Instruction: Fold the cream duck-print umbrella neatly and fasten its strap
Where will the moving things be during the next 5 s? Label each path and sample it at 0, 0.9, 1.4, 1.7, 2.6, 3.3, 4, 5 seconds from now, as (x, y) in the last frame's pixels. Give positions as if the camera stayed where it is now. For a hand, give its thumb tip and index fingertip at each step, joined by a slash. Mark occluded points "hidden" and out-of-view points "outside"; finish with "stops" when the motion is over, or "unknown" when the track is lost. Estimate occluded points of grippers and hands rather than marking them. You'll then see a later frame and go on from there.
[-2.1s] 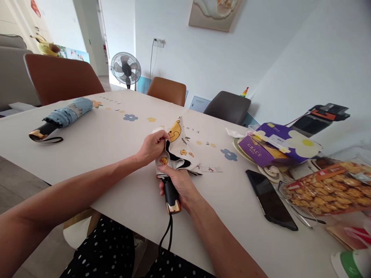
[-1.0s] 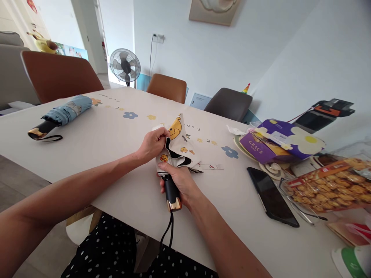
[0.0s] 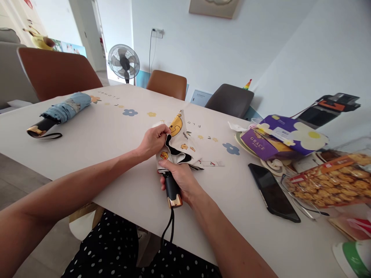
cream duck-print folding umbrella: (176, 151) (175, 152) (175, 151) (174, 148) (176, 149) (176, 150) (178, 143) (199, 145)
left hand: (162, 136)/(168, 138) (161, 136)/(168, 137) (158, 132)/(164, 134) (149, 125)/(153, 123) (138, 121)/(144, 118) (175, 131)/(170, 125) (176, 119)/(174, 116) (181, 129)/(179, 128)
right hand: (159, 161)/(162, 167) (159, 160)/(162, 166) (160, 159)/(163, 166) (162, 158)/(163, 165) (167, 155)/(169, 162) (164, 168)/(166, 163) (169, 155)/(169, 153) (179, 153)/(182, 157)

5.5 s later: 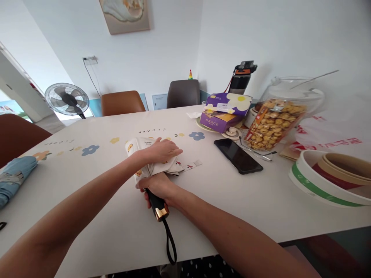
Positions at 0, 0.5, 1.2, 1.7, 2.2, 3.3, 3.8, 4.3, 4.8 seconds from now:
cream duck-print folding umbrella: (150, 168) (151, 166) (146, 163) (144, 162) (145, 161) (143, 165) (138, 164) (152, 167) (151, 168)
left hand: (180, 153)/(171, 156) (183, 139)/(170, 143) (128, 169)/(132, 163) (124, 173)/(129, 175) (125, 171)/(134, 167) (137, 147)/(142, 147) (133, 146)/(144, 149) (139, 144)/(139, 137) (176, 151)/(179, 154)
right hand: (138, 187)/(143, 185) (137, 187)/(142, 184) (135, 178)/(140, 180) (150, 152)/(143, 171) (140, 176)/(148, 179) (135, 186)/(141, 188) (126, 181)/(130, 177) (132, 181)/(136, 183) (132, 182)/(136, 185)

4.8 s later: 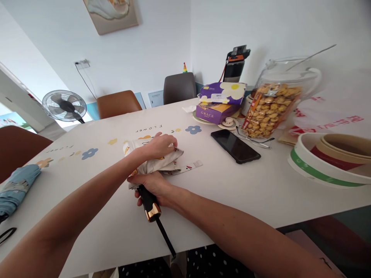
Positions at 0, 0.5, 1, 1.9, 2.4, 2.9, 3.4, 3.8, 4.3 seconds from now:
cream duck-print folding umbrella: (148, 165) (146, 159) (143, 157) (140, 165) (141, 164) (133, 167) (131, 171) (132, 173) (142, 162)
left hand: (172, 147)/(175, 149) (103, 141)/(100, 137) (99, 162)/(98, 160) (111, 158)/(117, 151) (132, 150)/(122, 142) (119, 146)/(131, 147) (119, 149)/(127, 147) (125, 152)/(132, 149) unknown
right hand: (129, 181)/(134, 184) (134, 177)/(137, 176) (137, 161)/(142, 166) (135, 180)/(140, 182) (131, 183)/(134, 185) (129, 184)/(139, 194) (125, 173)/(129, 178) (127, 174)/(130, 192) (131, 171)/(136, 170)

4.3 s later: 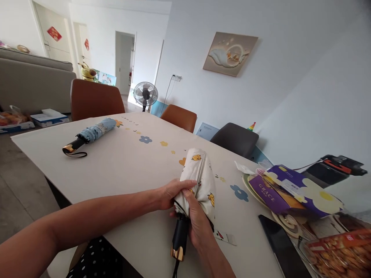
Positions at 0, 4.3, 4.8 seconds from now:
cream duck-print folding umbrella: (193, 189) (186, 185) (189, 188)
right hand: (182, 189)/(181, 189) (225, 177)/(218, 174) (221, 180)/(218, 174)

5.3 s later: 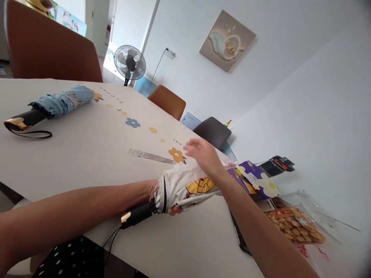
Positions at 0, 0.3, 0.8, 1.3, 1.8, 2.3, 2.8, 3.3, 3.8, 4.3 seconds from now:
cream duck-print folding umbrella: (183, 188) (181, 179) (185, 188) (185, 207) (206, 196) (203, 214) (198, 197) (195, 198) (199, 214) (195, 207)
left hand: (188, 170)/(200, 197) (190, 160)/(200, 185) (192, 185)/(191, 199) unknown
right hand: (191, 143)/(189, 142) (214, 191)/(215, 179) (204, 190)/(197, 185) (202, 197)/(192, 191) (220, 192)/(214, 186) (209, 227)/(209, 217) (205, 206)/(203, 199) (203, 193)/(197, 184) (203, 223)/(197, 212) (195, 200)/(188, 194)

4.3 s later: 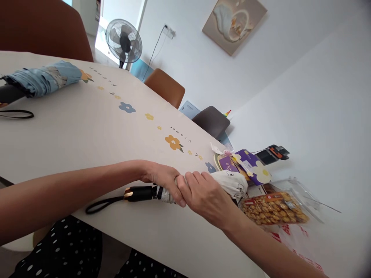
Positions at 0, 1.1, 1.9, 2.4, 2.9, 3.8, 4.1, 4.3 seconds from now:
cream duck-print folding umbrella: (188, 190) (193, 203) (186, 194) (182, 190) (184, 191) (195, 176) (196, 177) (195, 171)
left hand: (185, 206)/(185, 199) (173, 200)/(199, 167) (183, 203)/(201, 176) (171, 192)/(175, 184) (167, 190)/(172, 185) (178, 177)/(178, 171) (181, 181)/(179, 170) (178, 175)/(177, 166)
right hand: (190, 184)/(182, 178) (193, 221)/(189, 208) (178, 207)/(186, 195) (188, 194)/(188, 191) (186, 203)/(187, 191) (187, 195)/(182, 193) (180, 188)/(180, 194) (175, 190)/(173, 193)

